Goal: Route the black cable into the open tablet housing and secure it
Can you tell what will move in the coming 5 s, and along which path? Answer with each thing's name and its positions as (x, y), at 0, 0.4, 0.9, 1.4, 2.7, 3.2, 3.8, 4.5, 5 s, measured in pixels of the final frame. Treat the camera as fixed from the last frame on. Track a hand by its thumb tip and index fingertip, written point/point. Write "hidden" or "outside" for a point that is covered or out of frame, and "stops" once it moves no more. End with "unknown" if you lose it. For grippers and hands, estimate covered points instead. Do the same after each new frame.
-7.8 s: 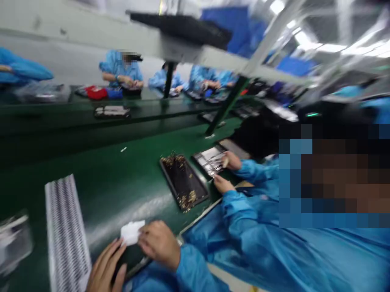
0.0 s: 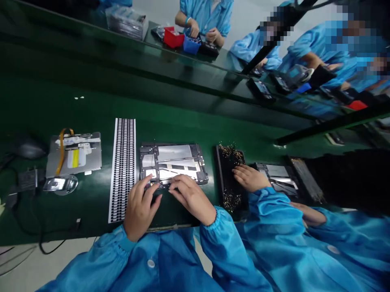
left hand: (157, 194)/(158, 185) (156, 194)/(157, 190) (163, 194)/(167, 191) (163, 196)/(168, 191) (166, 191)/(170, 188) (167, 189)/(170, 187) (167, 189)/(171, 188) (130, 219)/(135, 209) (120, 218)/(127, 207)
right hand: (171, 191)/(171, 189) (171, 190)/(170, 189) (178, 188)/(176, 187) (175, 187)/(175, 186) (180, 189)/(178, 185) (177, 188)/(176, 185) (177, 190)/(175, 187) (173, 205)/(169, 195) (132, 211)/(131, 213)

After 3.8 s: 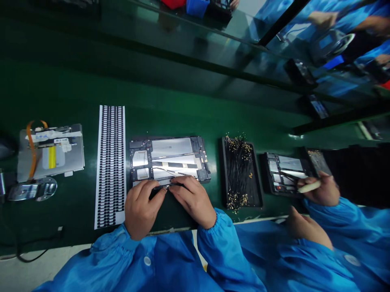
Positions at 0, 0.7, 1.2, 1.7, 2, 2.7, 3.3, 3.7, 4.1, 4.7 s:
open tablet housing: (169, 161) (171, 165) (167, 167) (167, 167) (167, 167) (161, 164) stops
thin black cable: (167, 185) (164, 183) (164, 183) (164, 183) (164, 183) (172, 184) (173, 184) (174, 184) (176, 184) (181, 183)
left hand: (161, 191)/(165, 191) (117, 230)/(121, 220) (108, 224)/(115, 213) (107, 223)/(111, 212) (137, 214)/(137, 203) (175, 200)/(181, 194) (176, 200)/(181, 194) (176, 199)/(182, 193) (176, 199)/(183, 191) (183, 191)/(184, 191)
right hand: (173, 192)/(170, 188) (168, 209)/(163, 200) (122, 215)/(121, 218) (118, 222)/(119, 223) (213, 187)/(210, 185) (190, 194)/(190, 192) (187, 192)/(188, 190) (186, 191)/(188, 190) (195, 195)/(196, 190) (192, 193)/(192, 190)

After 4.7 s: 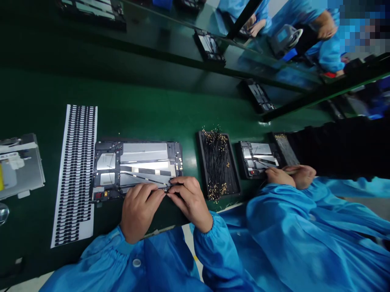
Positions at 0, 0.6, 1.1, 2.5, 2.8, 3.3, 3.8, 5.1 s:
thin black cable: (158, 187) (158, 186) (158, 186) (152, 189) (146, 190) (145, 194) (150, 193) (162, 190)
left hand: (162, 194)/(163, 194) (160, 194)/(164, 194) (160, 194)/(163, 194) (157, 208)/(165, 195) (128, 220)/(133, 205) (112, 211)/(99, 192) (138, 206)/(139, 196) (160, 197)/(162, 195)
right hand: (171, 194)/(171, 191) (171, 194)/(171, 190) (172, 194)/(170, 190) (174, 202)/(170, 192) (171, 203)/(166, 193) (179, 202)/(176, 192) (170, 198)/(169, 193) (173, 198)/(171, 193)

